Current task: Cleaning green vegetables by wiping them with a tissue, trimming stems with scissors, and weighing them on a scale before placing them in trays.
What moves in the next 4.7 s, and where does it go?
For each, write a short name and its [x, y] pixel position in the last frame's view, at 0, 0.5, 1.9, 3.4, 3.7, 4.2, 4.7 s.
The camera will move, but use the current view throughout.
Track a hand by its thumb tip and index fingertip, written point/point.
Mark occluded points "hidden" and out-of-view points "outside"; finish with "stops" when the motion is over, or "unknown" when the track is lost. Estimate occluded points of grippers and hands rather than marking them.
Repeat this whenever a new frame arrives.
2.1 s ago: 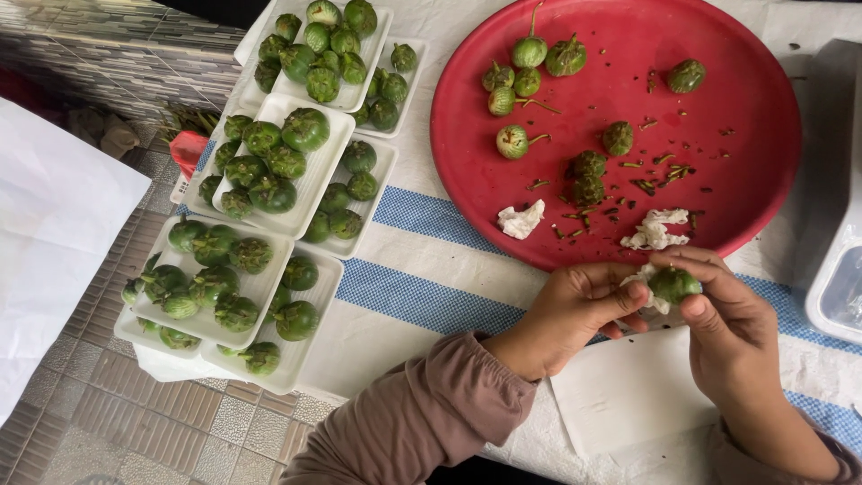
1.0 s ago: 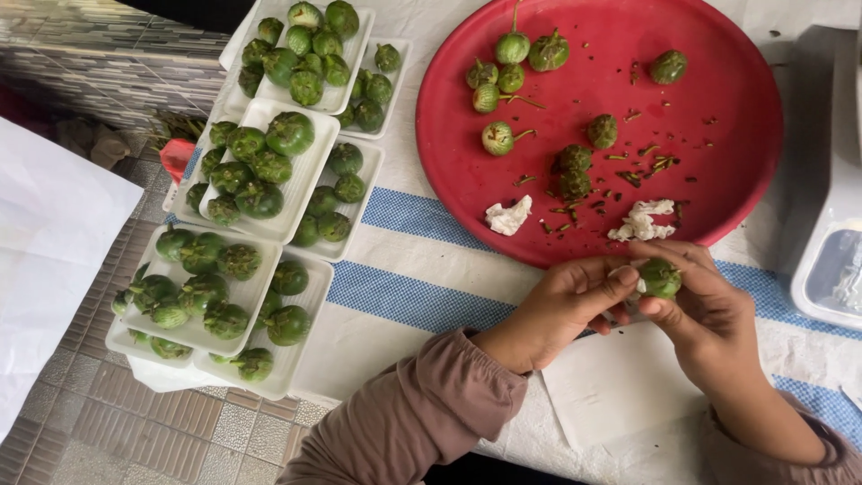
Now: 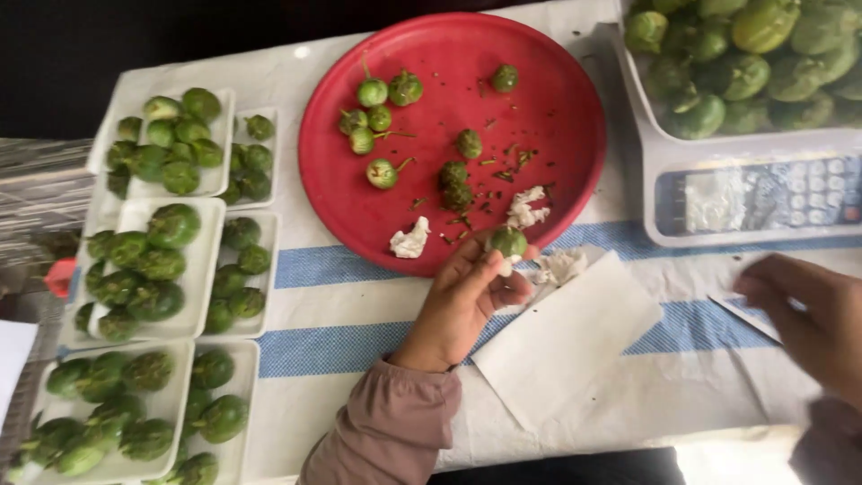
small green eggplant: [508, 242] [502, 239] [506, 248] [582, 298] outside outside outside
crumpled white tissue: [505, 264] [485, 250] [485, 256] [556, 307] [542, 314] [515, 295] [505, 291]
scissors with blue and pink handles: [754, 321] [800, 343] [556, 264] [739, 329] stops
left hand: [500, 255]/[515, 246] [497, 251]/[503, 222] [497, 264]/[505, 228] [583, 330]/[568, 276] [563, 326]/[562, 294] [536, 291]/[536, 272] [530, 285]/[528, 266]
right hand: [745, 292]/[735, 294] [849, 396]/[834, 356] [583, 316]/[582, 282] [593, 309]/[590, 280] outside outside outside

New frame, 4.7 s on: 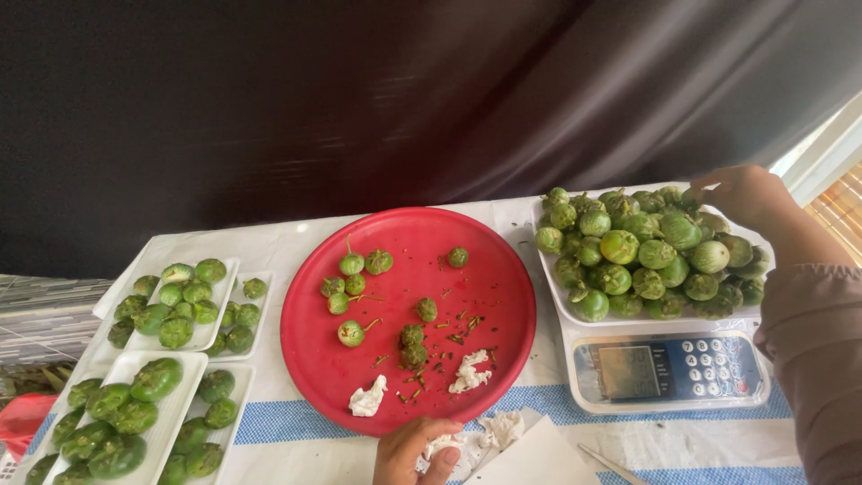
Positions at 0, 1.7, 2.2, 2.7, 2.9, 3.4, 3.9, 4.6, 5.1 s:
crumpled white tissue: [435, 453] [368, 404] [363, 404] [335, 398] [350, 402] [350, 396] [411, 391] [443, 414] [423, 412]
green eggplant with a brown patch: [458, 257] [458, 257] [458, 257] [458, 257] [458, 257] [456, 258] [460, 368] [474, 402] [488, 395]
left hand: [454, 449]/[458, 429] [358, 402]/[378, 397] [352, 403]/[371, 397] [345, 396]/[335, 377] [361, 404]/[348, 390] [355, 395]/[363, 375] [408, 404]/[413, 370] [439, 418]/[427, 416] [435, 419]/[425, 409]

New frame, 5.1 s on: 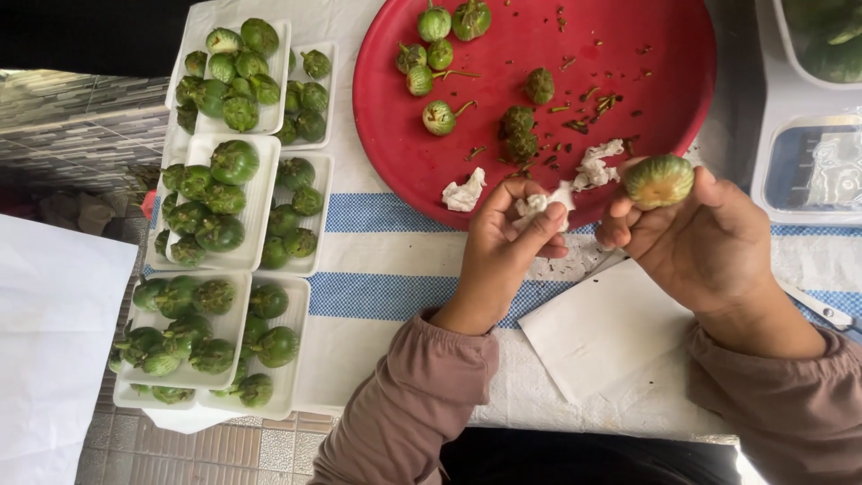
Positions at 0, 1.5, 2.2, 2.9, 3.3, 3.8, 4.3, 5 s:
crumpled white tissue: [544, 206] [568, 204] [563, 205] [559, 205] [555, 205] [546, 200] stops
green eggplant with a brown patch: [657, 182] [602, 197] [597, 201] [593, 206] [585, 207] [581, 203] [570, 213] [581, 207]
left hand: [562, 213]/[546, 203] [571, 228]/[567, 184] [571, 226]/[565, 180] [570, 224]/[565, 181] [565, 222]/[559, 204] [558, 212]/[554, 208] [548, 205]/[553, 206] [552, 208]/[549, 198]
right hand: [697, 176]/[642, 180] [587, 227]/[620, 181] [584, 232]/[615, 182] [581, 233]/[605, 194] [575, 236]/[593, 191] [579, 230]/[592, 180] [573, 236]/[576, 191] [580, 236]/[581, 177]

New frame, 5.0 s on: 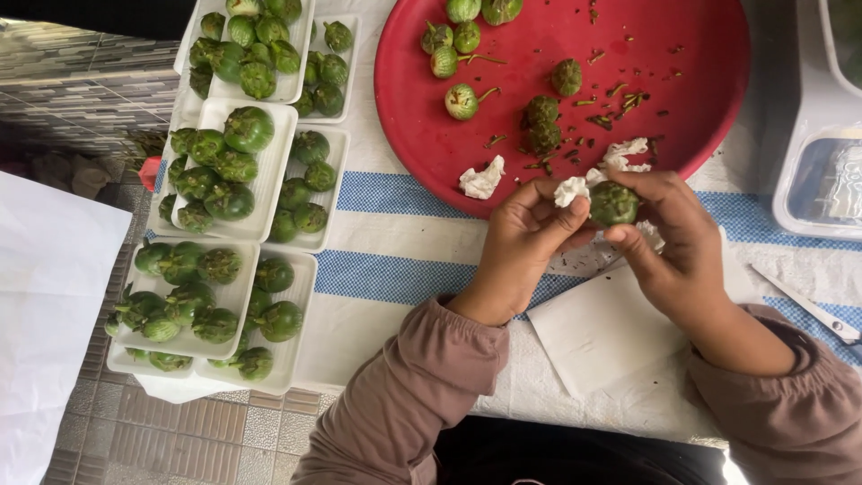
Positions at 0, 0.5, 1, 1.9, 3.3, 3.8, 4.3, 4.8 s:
left hand: [581, 203]/[577, 193] [590, 214]/[575, 198] [585, 211]/[579, 195] [581, 204]/[574, 202] [588, 203]/[592, 167] [589, 203]/[598, 165] [587, 204]/[597, 168] [608, 222]/[603, 169]
right hand: [609, 234]/[613, 174] [633, 217]/[638, 176] [632, 220]/[613, 180] [634, 213]/[602, 182] [624, 215]/[636, 170] [615, 226]/[640, 177] stops

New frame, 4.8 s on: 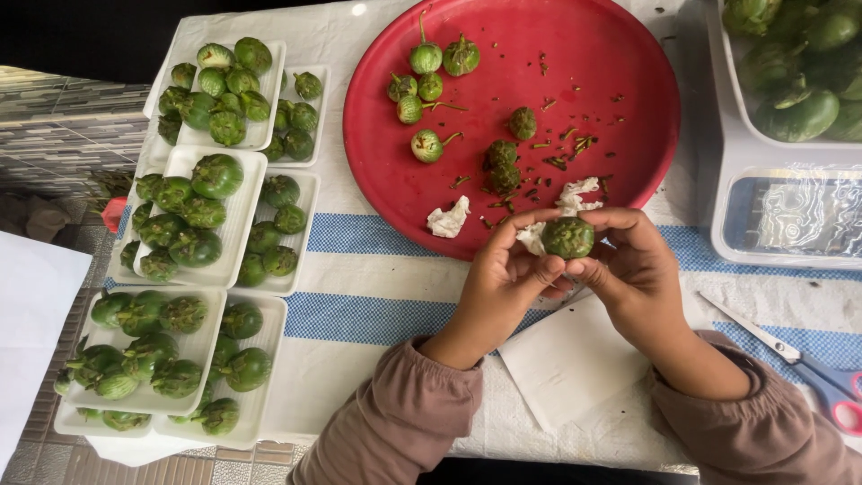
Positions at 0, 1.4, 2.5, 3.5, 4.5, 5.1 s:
crumpled white tissue: [532, 237] [515, 230] [550, 238] [540, 237] [523, 237] [521, 238]
green eggplant with a brown patch: [567, 237] [548, 224] [588, 223] [567, 245] [606, 252] [633, 257]
left hand: [563, 259]/[557, 209] [539, 243]/[535, 210] [540, 250]/[557, 202] [537, 239]/[550, 214] [515, 228]/[523, 218] [510, 232]/[522, 219]
right hand: [568, 264]/[587, 217] [611, 241]/[640, 245] [597, 246]/[596, 197] [561, 271]/[580, 225] [591, 273]/[604, 227] [629, 284]/[652, 238]

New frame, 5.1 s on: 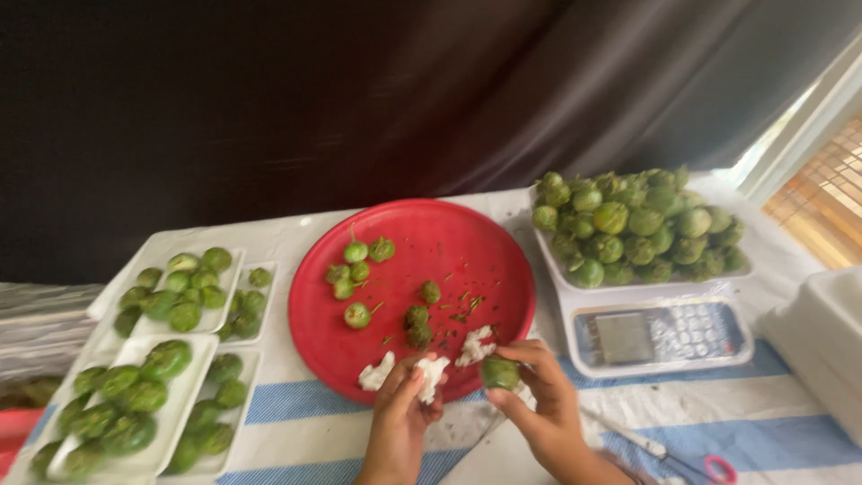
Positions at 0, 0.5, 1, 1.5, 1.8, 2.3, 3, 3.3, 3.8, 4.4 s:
crumpled white tissue: [430, 376] [420, 394] [410, 394] [412, 395] [429, 384] [467, 402] [399, 427] [401, 422] [418, 423] [424, 418]
green eggplant with a brown patch: [498, 373] [735, 144] [683, 174] [666, 180] hidden hidden hidden hidden hidden hidden
small dark green eggplant: [416, 317] [416, 317] [416, 317] [416, 317] [416, 317] [416, 317] [416, 317] [416, 317] [415, 320] [415, 299]
left hand: [420, 372]/[429, 361] [408, 390]/[421, 375] [399, 394]/[412, 381] [398, 393]/[412, 379] [419, 383]/[430, 368] [470, 409]/[467, 389] [407, 406]/[401, 442] [408, 400]/[411, 436] [425, 402]/[435, 430] [421, 389]/[427, 412]
right hand: [500, 394]/[507, 358] [729, 153]/[741, 141] [678, 175]/[686, 168] [672, 176]/[672, 171] [680, 161]/[682, 158] unknown

